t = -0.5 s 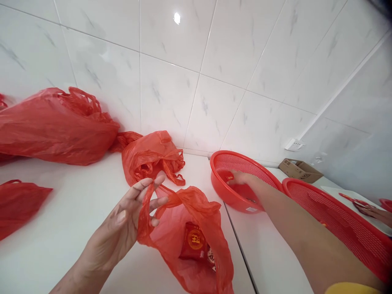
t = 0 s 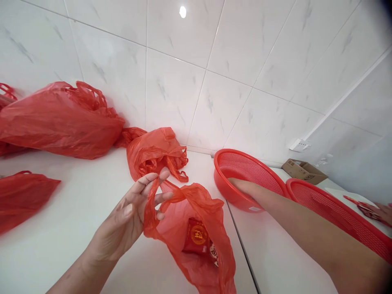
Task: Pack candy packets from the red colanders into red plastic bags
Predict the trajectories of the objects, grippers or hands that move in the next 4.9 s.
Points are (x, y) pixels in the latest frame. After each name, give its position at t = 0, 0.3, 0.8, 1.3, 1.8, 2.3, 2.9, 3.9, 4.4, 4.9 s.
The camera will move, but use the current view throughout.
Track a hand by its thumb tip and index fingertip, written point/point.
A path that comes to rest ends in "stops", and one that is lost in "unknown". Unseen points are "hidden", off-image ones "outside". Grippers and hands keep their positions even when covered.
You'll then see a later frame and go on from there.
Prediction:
red plastic bag: (193, 233) (194, 235) (197, 255) (182, 220) (188, 207) (168, 228) (173, 219) (176, 217) (184, 218) (185, 225)
left hand: (137, 201)/(156, 176) (138, 199)/(155, 176) (134, 209)/(155, 178) (130, 192)/(133, 165) (121, 156)/(127, 145) (159, 172)/(170, 165) (158, 173)/(166, 180) (158, 179)/(163, 187) (155, 218)/(154, 227) (193, 220)/(198, 183)

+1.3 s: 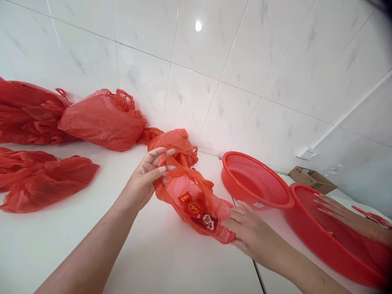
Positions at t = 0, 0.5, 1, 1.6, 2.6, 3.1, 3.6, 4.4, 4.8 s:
red plastic bag: (195, 203) (202, 189) (186, 203) (189, 199) (191, 199) (195, 205) (195, 211) (85, 153) (70, 145)
left hand: (167, 168)/(167, 151) (166, 142)/(170, 135) (189, 155)/(196, 151) (184, 158)/(190, 163) (182, 163)/(186, 170) (180, 190)/(182, 194) (205, 200)/(210, 173) (108, 138)/(108, 122) (166, 172)/(172, 160)
right hand: (228, 237)/(222, 231) (258, 152)/(247, 153) (187, 176)/(184, 161) (198, 156)/(195, 160) (199, 166)/(189, 157) (199, 172)/(199, 170) (204, 170)/(202, 175) (195, 171)/(194, 171) (178, 180)/(177, 172)

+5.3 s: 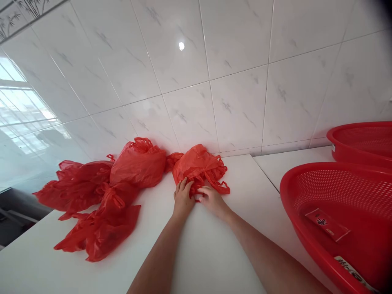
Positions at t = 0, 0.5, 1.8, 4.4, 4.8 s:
red plastic bag: hidden (214, 186) (207, 206) (220, 225) (224, 228)
left hand: (190, 196)/(193, 182) (194, 187)/(185, 175) (184, 208)/(185, 204) (202, 231)/(210, 210) unknown
right hand: (199, 198)/(197, 190) (226, 180)/(227, 180) (245, 203)/(238, 201) unknown

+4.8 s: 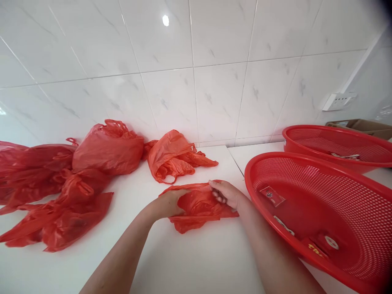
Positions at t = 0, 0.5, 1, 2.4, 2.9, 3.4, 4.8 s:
red plastic bag: (197, 206) (197, 199) (195, 205) (195, 200) stops
handful of red and white candy packets: (300, 227) (300, 227) (300, 227) hidden hidden (274, 203) (271, 195)
right hand: (209, 180)/(211, 191) (207, 181)/(205, 182) (202, 190)/(199, 186) unknown

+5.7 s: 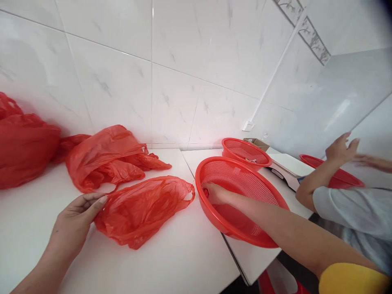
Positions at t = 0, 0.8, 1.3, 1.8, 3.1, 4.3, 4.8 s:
red plastic bag: (142, 209) (145, 208) (136, 213) (144, 208) (139, 211) (155, 205) (148, 219)
handful of red and white candy packets: hidden (191, 172) (139, 213) (139, 213) hidden hidden hidden
left hand: (111, 197)/(107, 195) (103, 197)/(103, 196) (102, 198)/(102, 197) (99, 199)/(99, 197) (39, 176)/(20, 155) (129, 188)/(136, 184) (141, 193)/(138, 196)

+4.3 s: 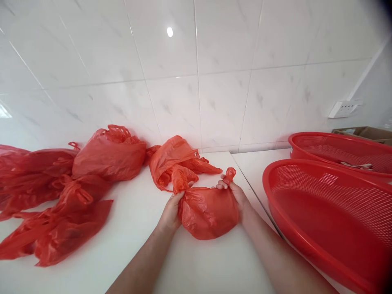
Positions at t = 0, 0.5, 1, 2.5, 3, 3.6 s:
red plastic bag: (208, 211) (203, 224) (210, 229) (211, 225) (214, 213) (220, 214)
left hand: (186, 191)/(191, 187) (196, 196)/(193, 198) (203, 207)/(204, 197) (199, 208)/(195, 210) (198, 207)/(195, 213) (220, 231)/(197, 187)
right hand: (225, 181)/(224, 180) (200, 199)/(194, 191) (202, 193)/(205, 204) (210, 194)/(206, 196) (230, 186)/(227, 183) (224, 185)/(225, 186)

